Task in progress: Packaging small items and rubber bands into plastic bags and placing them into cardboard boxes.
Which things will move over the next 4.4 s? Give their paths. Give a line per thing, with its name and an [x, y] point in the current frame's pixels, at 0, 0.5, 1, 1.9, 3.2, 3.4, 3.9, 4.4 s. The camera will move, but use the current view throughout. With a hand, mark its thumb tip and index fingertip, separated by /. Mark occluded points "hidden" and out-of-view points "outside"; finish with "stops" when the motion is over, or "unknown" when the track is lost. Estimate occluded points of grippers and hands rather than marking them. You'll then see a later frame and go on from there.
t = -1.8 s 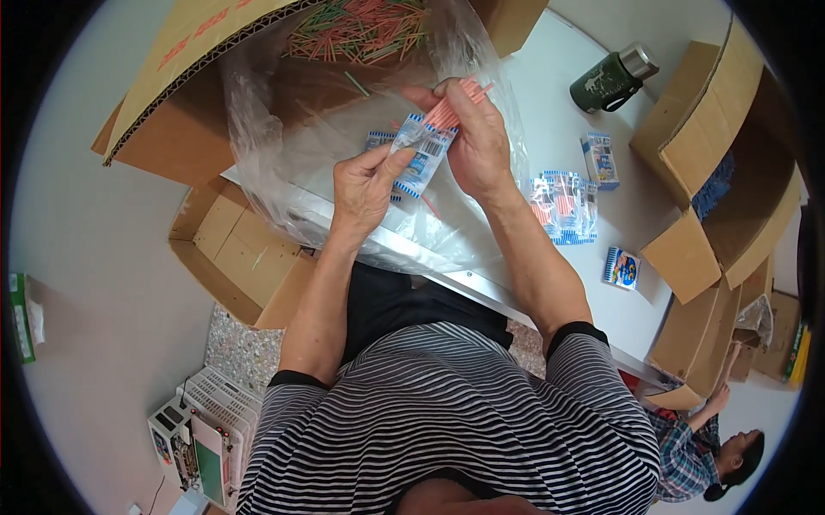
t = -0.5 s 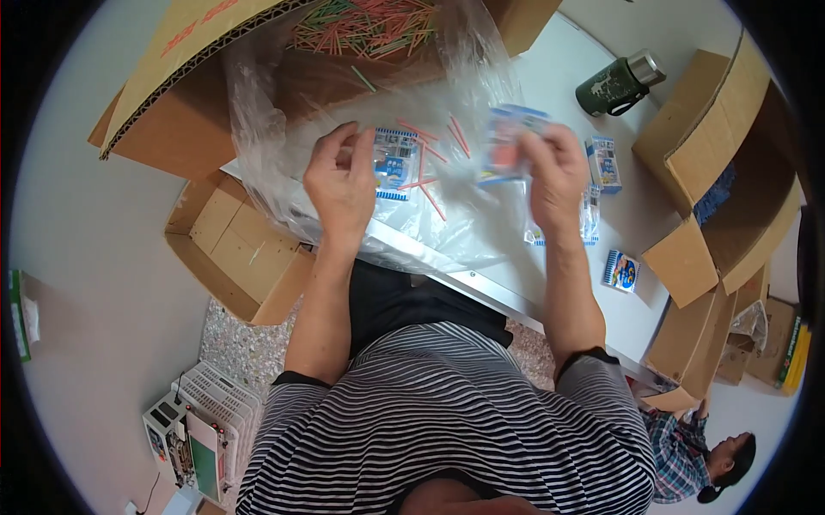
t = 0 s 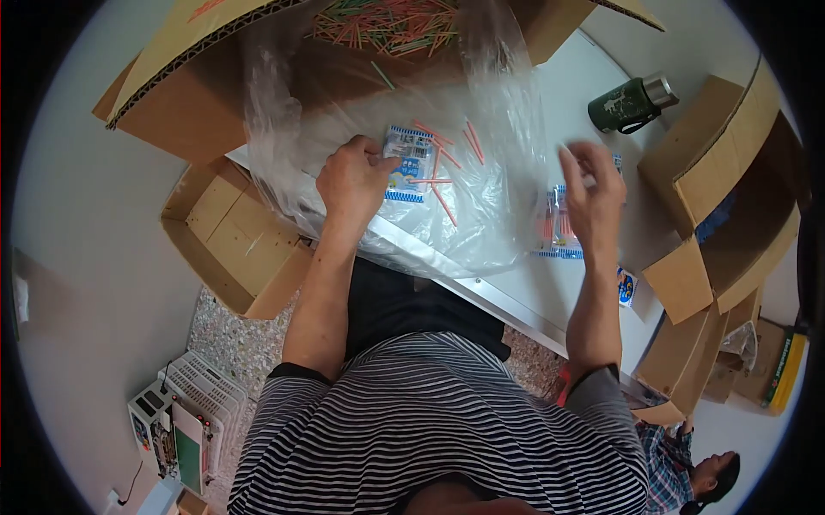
small blue-and-clear plastic bag: [409, 164] [409, 156] [359, 103] [395, 50] [451, 165] [454, 171] [456, 173] [450, 165]
bunch of pink sticks: hidden hidden hidden [457, 112] [514, 107] [496, 115] [499, 121] [472, 133]
left hand: [396, 161]/[376, 155] [391, 155]/[385, 154] [344, 125]/[343, 125] [388, 64]/[395, 72] [442, 157]/[441, 168] [446, 162]/[441, 177] [447, 166]/[445, 178] [444, 154]/[442, 164]
right hand: [565, 152]/[570, 146] [404, 8]/outside [423, 18]/[416, 17] [441, 121]/[433, 135] [543, 90]/[512, 81] [525, 94]/[492, 92] [524, 103]/[494, 98] [489, 109]/[464, 118]

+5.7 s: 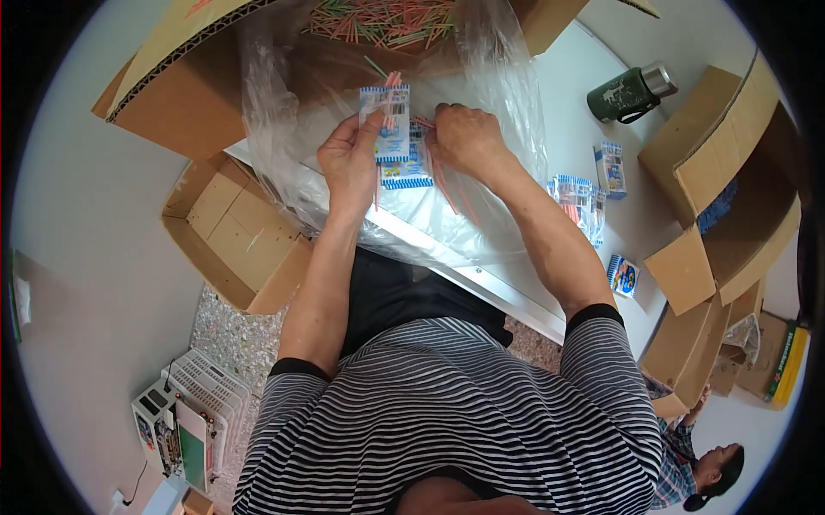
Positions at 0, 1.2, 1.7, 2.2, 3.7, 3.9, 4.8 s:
small blue-and-clear plastic bag: [385, 124] [397, 126] [389, 124] [398, 125] [392, 125] [399, 129] [407, 142]
bunch of pink sticks: [391, 100] [406, 107] [396, 105] [407, 110] [394, 126] [399, 132] [405, 145]
few green sticks: hidden hidden hidden outside [400, 86] [408, 90] [420, 107]
single pink stick: hidden [479, 134] [479, 134] [479, 134] [479, 134] [481, 135] [485, 90]
left hand: [376, 115]/[380, 113] [391, 122]/[398, 118] [384, 118]/[392, 117] [383, 114]/[392, 110] [380, 113]/[387, 107] [384, 117]/[392, 110] [394, 128]/[405, 126]
right hand: [435, 131]/[446, 127] [388, 23]/[383, 16] [437, 8]/outside [453, 17]/[443, 15] [476, 121]/[462, 111] [481, 124]/[483, 116] [489, 87]/[485, 79]

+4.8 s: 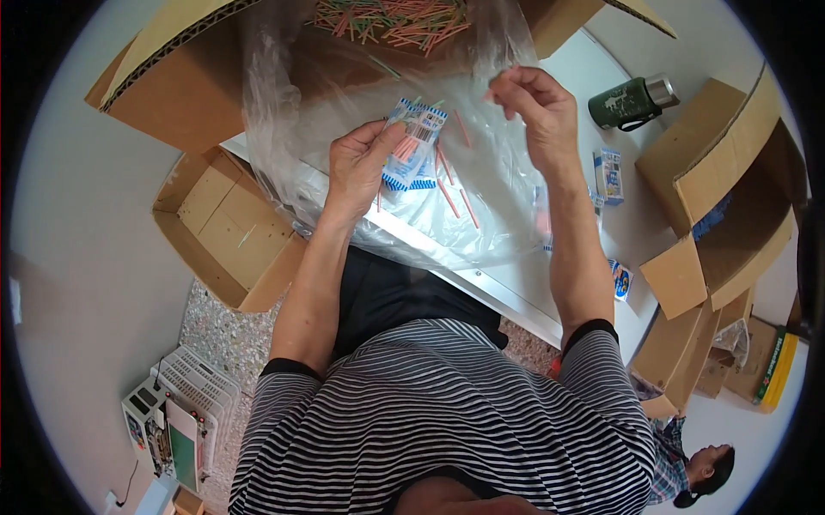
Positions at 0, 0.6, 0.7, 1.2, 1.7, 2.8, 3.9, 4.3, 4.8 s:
small blue-and-clear plastic bag: [411, 143] [414, 140] [409, 139] [465, 130] [582, 218] stops
small blue-and-clear plastic bag: [419, 176] [419, 176] [419, 176] [419, 176] [419, 176] [419, 136] [392, 118] [394, 122] [369, 101]
bunch of pink sticks: [409, 145] [410, 149] [408, 149] [472, 141] [582, 226] hidden hidden hidden hidden
single pink stick: [492, 94] [427, 104] hidden hidden hidden hidden hidden hidden hidden
left hand: [398, 128]/[408, 126] [402, 132]/[411, 128] [399, 131]/[408, 124] [386, 124]/[386, 115] [403, 152]/[375, 149] [383, 126]/[380, 125] [384, 126]/[382, 126] [388, 134]/[386, 134] [372, 114]/[375, 115]
right hand: [497, 91]/[493, 83] [435, 101]/[431, 87] [428, 108]/[426, 92] [495, 137]/[497, 131] [597, 214]/[596, 218] [490, 165]/[505, 134] [347, 27]/[351, 13] [358, 17]/[363, 0] outside

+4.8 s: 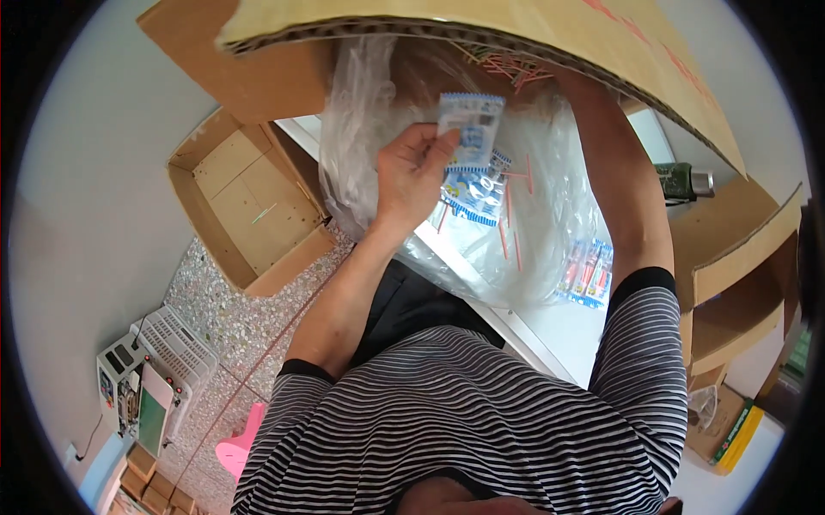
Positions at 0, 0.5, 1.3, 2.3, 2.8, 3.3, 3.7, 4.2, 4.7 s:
small blue-and-clear plastic bag: [468, 131] [530, 62] [521, 63] [501, 143] [512, 168] [521, 193] [522, 195] [531, 193] [534, 180]
bunch of pink and orange sticks: hidden [518, 108] [517, 105] [582, 144] [597, 157] [605, 163] [581, 163] [562, 156] [534, 169]
left hand: [452, 137]/[452, 138] [514, 40]/[515, 46] [508, 44]/[504, 43] [494, 136]/[494, 136] [508, 158]/[505, 158] [517, 179]/[512, 181] [523, 179]/[518, 184] [523, 172]/[521, 173] [514, 155]/[518, 158]
right hand: [514, 16]/[518, 0] [516, 91]/[505, 99] [502, 114]/[491, 115] [591, 129]/[570, 127] [610, 145]/[589, 140] [619, 151]/[595, 147] [593, 154]/[569, 155] [577, 145]/[550, 149] [550, 179]/[534, 156]

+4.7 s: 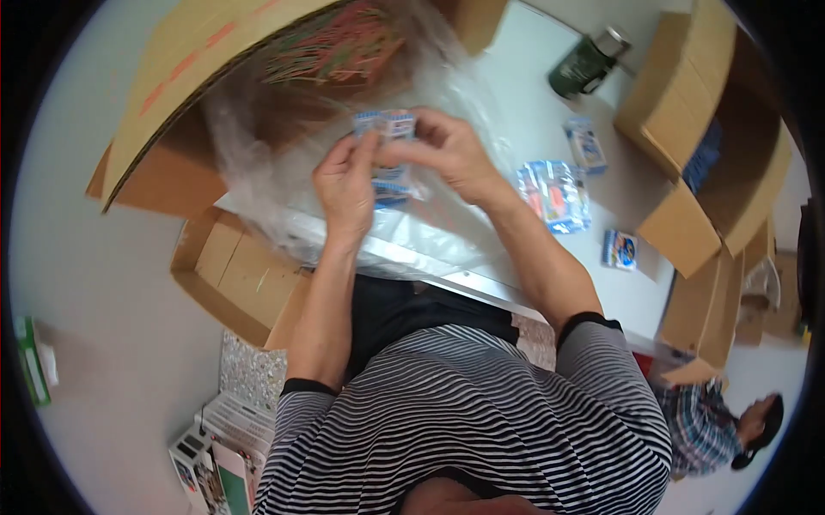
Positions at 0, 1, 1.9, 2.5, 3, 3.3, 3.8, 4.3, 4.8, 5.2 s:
small blue-and-clear plastic bag: [387, 144] [554, 191] hidden hidden hidden hidden hidden hidden hidden hidden
stack of filled plastic bags: [554, 196] [548, 193] [550, 213] [579, 221] [582, 232] [589, 229] [580, 245] [579, 250] [617, 250] [741, 212]
left hand: [368, 135]/[379, 134] [533, 218]/[525, 199] [525, 230]/[507, 186] [559, 238]/[562, 200] [562, 245]/[571, 208] [560, 245]/[572, 198] [557, 257]/[571, 220] [553, 263]/[575, 181] [585, 263]/[624, 177] [605, 240]/[604, 163]
right hand: [397, 134]/[383, 124] [569, 177]/[587, 185] [538, 231]/[560, 202] [557, 246]/[588, 202] [563, 254]/[585, 213] [564, 248]/[586, 212] [560, 259]/[581, 222] [561, 271]/[580, 221] [595, 271]/[610, 230] [721, 217]/[735, 188]

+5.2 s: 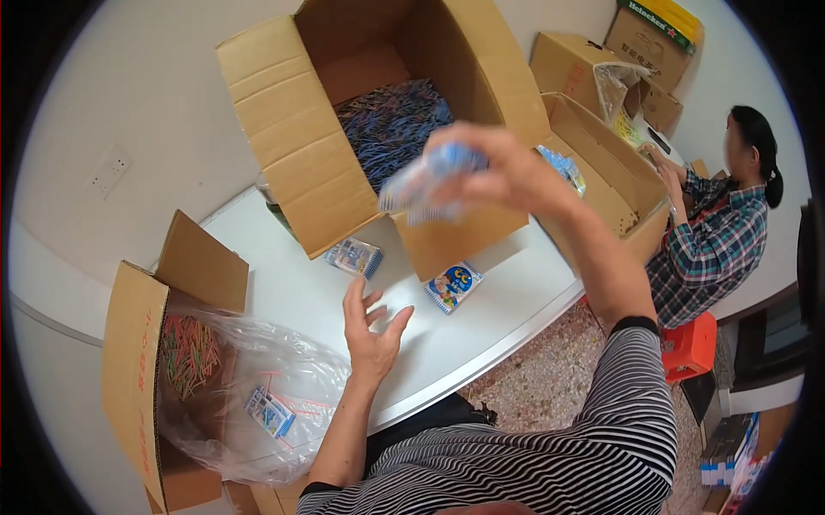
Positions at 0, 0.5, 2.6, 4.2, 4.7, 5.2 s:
stack of filled plastic bags: [432, 182] [351, 76] hidden hidden hidden hidden
large cardboard box with red lettering: [139, 380] [139, 380] [139, 380] [125, 392] [130, 359] [138, 369]
left hand: [412, 317]/[352, 277] [395, 329]/[380, 312] [273, 412]/[265, 412] [145, 439]/[109, 444] [132, 426]/[115, 411] [132, 435]/[120, 421]
right hand: [442, 198]/[424, 158] [348, 81]/[338, 62] [391, 351]/[382, 338] [120, 342]/[108, 341] [138, 330]/[116, 326] [133, 344]/[116, 349]

